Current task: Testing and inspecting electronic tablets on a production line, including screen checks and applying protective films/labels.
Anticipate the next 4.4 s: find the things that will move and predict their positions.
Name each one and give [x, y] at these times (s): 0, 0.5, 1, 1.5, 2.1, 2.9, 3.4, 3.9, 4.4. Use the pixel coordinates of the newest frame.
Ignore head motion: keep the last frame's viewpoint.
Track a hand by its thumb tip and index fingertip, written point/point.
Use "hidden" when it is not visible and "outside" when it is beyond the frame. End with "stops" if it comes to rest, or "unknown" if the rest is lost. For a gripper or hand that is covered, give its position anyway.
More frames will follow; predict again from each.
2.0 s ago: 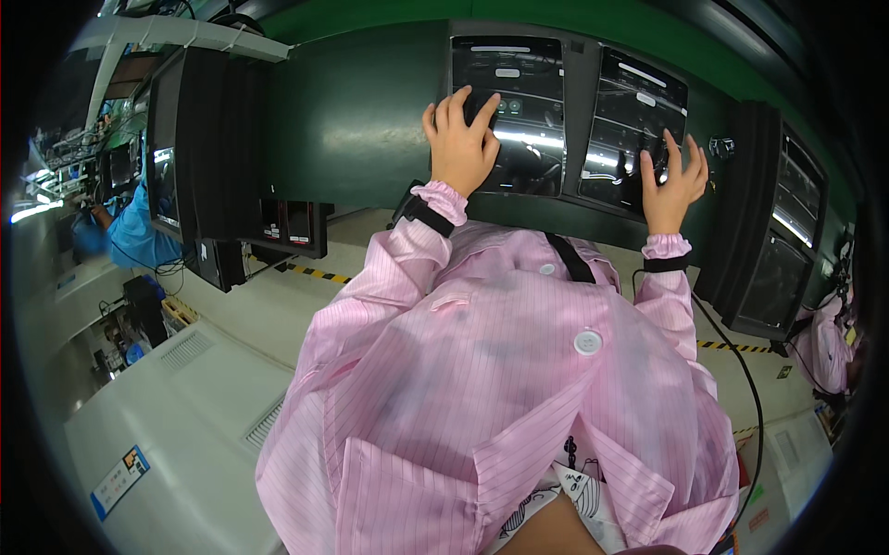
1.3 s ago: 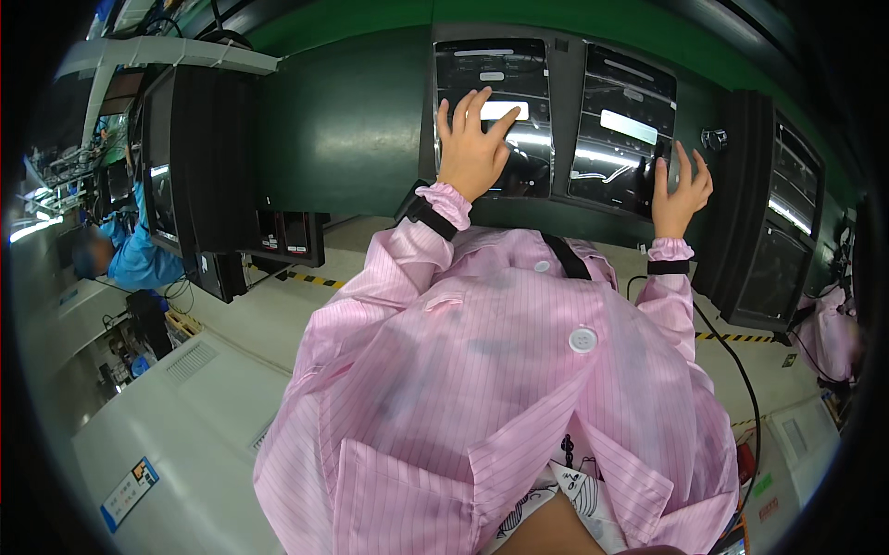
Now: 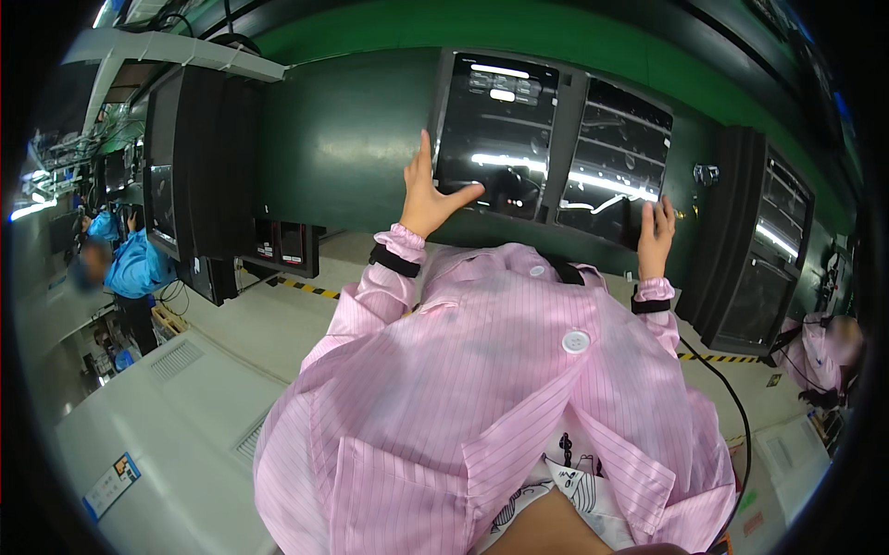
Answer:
black foam tray: [567, 142] [588, 97] [552, 4] stops
black tablet: [497, 135] [493, 44] [571, 76] stops
black tablet: [615, 160] [639, 114] [601, 17] [601, 17] [601, 17] hidden hidden hidden hidden
black tablet with film: hidden hidden [608, 161] [608, 161] [608, 161] [605, 185] stops
small yellow-tagged test plug: [679, 214] [677, 213] [676, 213] [674, 213] [645, 223] [622, 264] [610, 259] [605, 258] [612, 265]
left hand: [478, 195]/[425, 131] [465, 119]/[424, 97] [500, 16]/[461, 5] [591, 243]/[612, 193] [592, 167]/[571, 127] [602, 253]/[629, 220] [594, 252]/[627, 225] [597, 258]/[628, 225] [604, 259]/[626, 226]
right hand: [646, 206]/[657, 198] [687, 180]/[684, 172] [667, 45]/[676, 51] [680, 229]/[686, 219] [649, 214]/[649, 221] [625, 270]/[624, 260] [612, 263]/[611, 257] [614, 260]/[614, 255] [617, 265]/[629, 244]

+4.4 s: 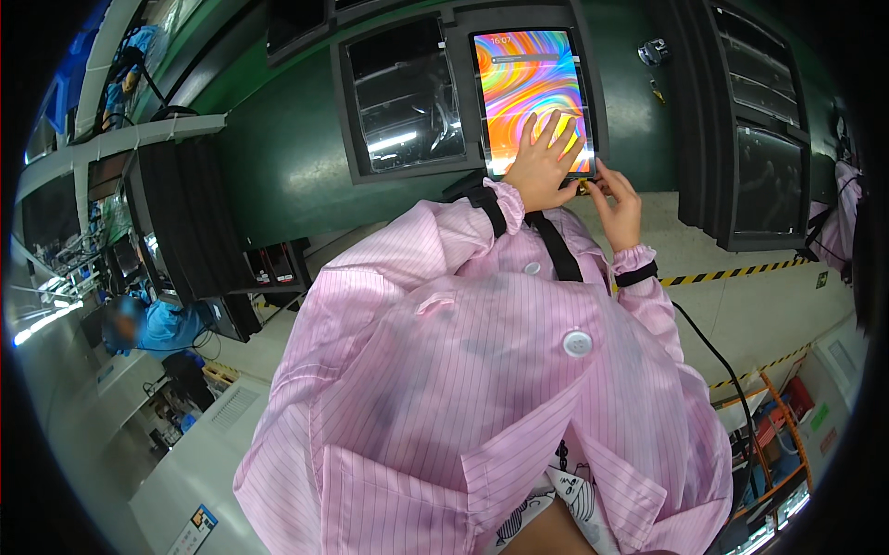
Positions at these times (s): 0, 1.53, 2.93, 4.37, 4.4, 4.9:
black tablet with film: [406, 93] [406, 93] [414, 118] stops
small yellow-tagged test plug: [657, 92] [568, 157] [466, 198] stops
left hand: [575, 185]/[584, 139] [431, 160]/[455, 105] [453, 187]/[448, 134] [468, 195]/[463, 151] stops
right hand: [593, 186]/[598, 160] [564, 144]/[573, 149] [490, 200]/[489, 189] [489, 193]/[491, 168] stops

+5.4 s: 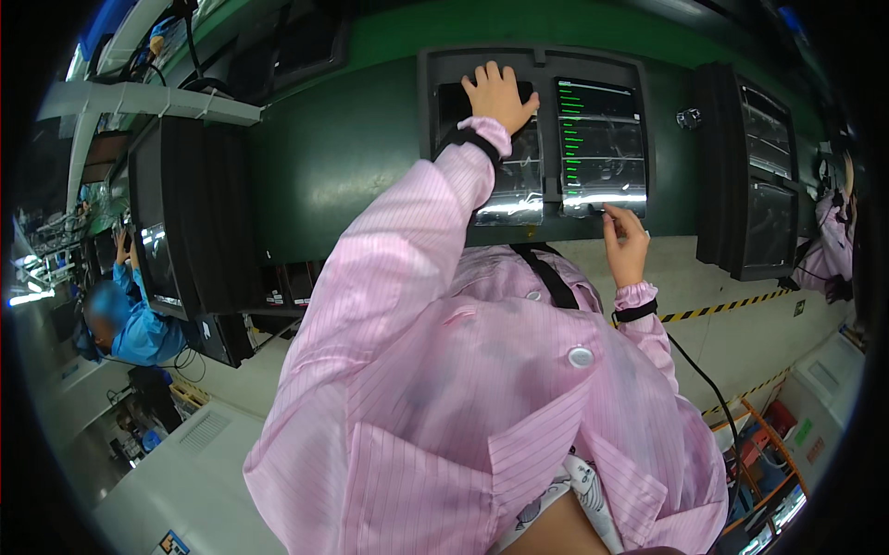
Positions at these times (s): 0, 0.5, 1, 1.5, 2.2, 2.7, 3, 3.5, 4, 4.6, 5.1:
left hand: [532, 98]/[510, 72] [533, 91]/[509, 70] [505, 178]/[511, 155] [483, 133]/[482, 114] [450, 134]/[426, 105] [456, 186]/[422, 145] [460, 190]/[421, 155] [581, 234]/[594, 200] [620, 213]/[633, 184] [624, 219]/[634, 187] [622, 220]/[634, 190]
right hand: [608, 217]/[606, 206] [613, 205]/[610, 190] [625, 198]/[623, 186] [618, 202]/[617, 189] [628, 190]/[638, 173] [655, 166]/[657, 163] [656, 169]/[655, 166] [648, 211]/[640, 215] [631, 220]/[624, 222] [629, 221]/[624, 220] [633, 220]/[639, 197]

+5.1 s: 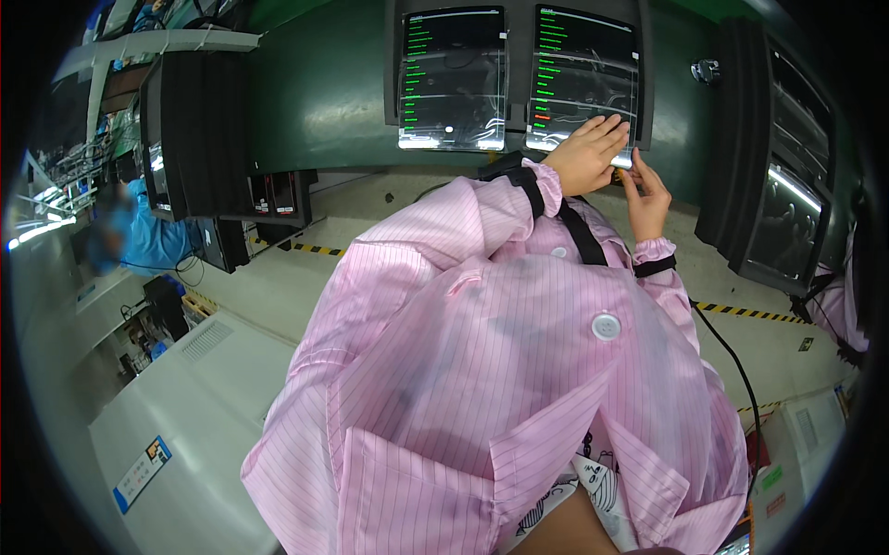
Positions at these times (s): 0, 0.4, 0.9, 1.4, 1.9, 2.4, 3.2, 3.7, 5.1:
small yellow-tagged test plug: [615, 175] [626, 180] [624, 181] [623, 183] [623, 183] [623, 183] [622, 182] hidden [671, 131]
small yellow-tagged test plug: hidden hidden hidden [494, 175] [464, 184] [668, 131] [636, 80] stops
left hand: [608, 168]/[626, 137] [609, 168]/[628, 131] [508, 129]/[486, 73] [474, 159]/[476, 113] [482, 95]/[484, 60] [444, 53]/[449, 36] [608, 156]/[616, 107] [498, 69]/[488, 53] [464, 150]/[472, 138]
right hand: [624, 173]/[634, 148] [642, 172]/[648, 152] [607, 162]/[610, 141] [533, 164]/[537, 161] [556, 189]/[555, 191] [685, 142]/[687, 149] [627, 190]/[620, 198] [669, 85]/[673, 69] [627, 163]/[643, 134]

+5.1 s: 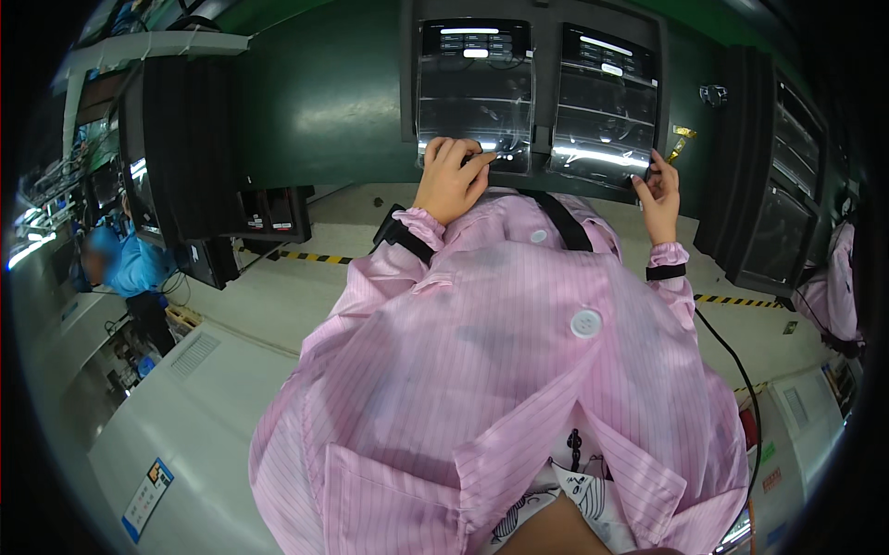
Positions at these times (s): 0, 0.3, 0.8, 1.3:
left hand: [484, 168]/[492, 156] [492, 173]/[505, 156] [481, 161]/[493, 133] [475, 122]/[472, 90]
right hand: [635, 178]/[650, 151] [638, 175]/[652, 151] [636, 150]/[642, 129] [620, 126]/[631, 102]

